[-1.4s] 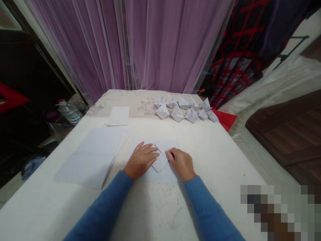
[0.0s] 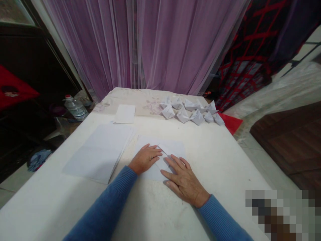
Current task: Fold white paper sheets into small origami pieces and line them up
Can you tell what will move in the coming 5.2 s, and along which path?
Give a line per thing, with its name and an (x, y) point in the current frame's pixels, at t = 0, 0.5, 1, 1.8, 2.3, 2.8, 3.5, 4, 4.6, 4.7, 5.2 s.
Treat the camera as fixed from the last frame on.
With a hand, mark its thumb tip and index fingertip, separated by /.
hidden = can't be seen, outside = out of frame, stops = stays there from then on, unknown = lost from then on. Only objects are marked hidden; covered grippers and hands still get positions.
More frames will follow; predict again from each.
folded white origami paper: (162, 158) (164, 157) (164, 158) (160, 158) (160, 159) (159, 157) (161, 157) (163, 156) (167, 154) (167, 154) (163, 158)
left hand: (158, 158)/(163, 157) (158, 158)/(162, 157) (158, 158)/(162, 156) (155, 154)/(157, 152) (155, 155)/(158, 152) (155, 154)/(159, 148) (153, 154)/(161, 147) (156, 153)/(161, 148) (166, 158)/(167, 148) (165, 158)/(166, 148) (151, 167)/(153, 154)
right hand: (166, 180)/(161, 172) (174, 173)/(169, 164) (171, 177)/(166, 166) (162, 155)/(160, 148) (162, 151)/(160, 144) (163, 159)/(161, 149) (162, 164)/(162, 150) (171, 172)/(169, 156) stops

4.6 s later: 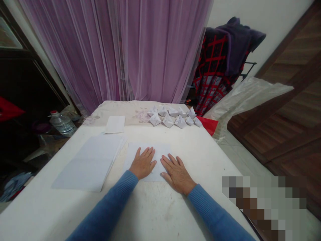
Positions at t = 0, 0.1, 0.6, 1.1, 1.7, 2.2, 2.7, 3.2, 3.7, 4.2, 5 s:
folded white origami paper: (156, 157) (156, 157) (152, 161) (152, 161) (152, 161) (152, 161) (152, 160) (154, 159) (153, 160) (154, 161) (151, 161)
left hand: (155, 161)/(156, 152) (155, 161)/(155, 152) (142, 171)/(144, 159) (144, 174)/(146, 164) (143, 174)/(143, 163) (146, 170)/(146, 162) (149, 164)/(149, 155) (151, 162)/(151, 151) (150, 156)/(148, 149) (152, 157)/(151, 149) (140, 172)/(140, 160)

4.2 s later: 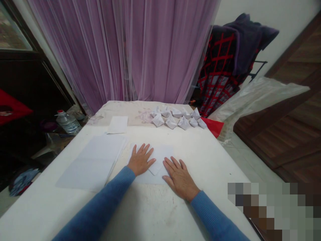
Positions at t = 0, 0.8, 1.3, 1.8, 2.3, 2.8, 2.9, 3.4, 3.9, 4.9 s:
left hand: (154, 159)/(153, 150) (142, 173)/(142, 161) (160, 162)/(158, 151) (159, 181)/(159, 164) (157, 192)/(159, 173) (157, 189)/(159, 174) (157, 188)/(159, 173) (152, 180)/(154, 170) (150, 177)/(151, 163) (149, 172)/(147, 156)
right hand: (164, 176)/(162, 162) (164, 175)/(162, 161) (163, 175)/(162, 162) (163, 175)/(162, 162) (163, 175)/(162, 161) (163, 178)/(159, 167) (162, 180)/(158, 169) (165, 160)/(165, 158) (164, 155)/(164, 156) (165, 157)/(163, 153)

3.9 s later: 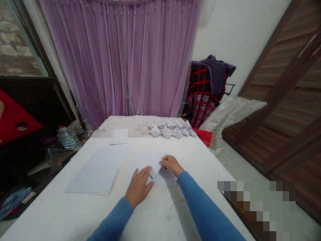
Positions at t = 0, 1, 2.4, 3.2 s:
left hand: (151, 181)/(152, 168) (150, 177)/(148, 163) (152, 178)/(156, 170) (150, 176)/(149, 162)
right hand: (163, 161)/(162, 162) (164, 163)/(162, 160) (155, 163)/(154, 157) (158, 177)/(153, 170)

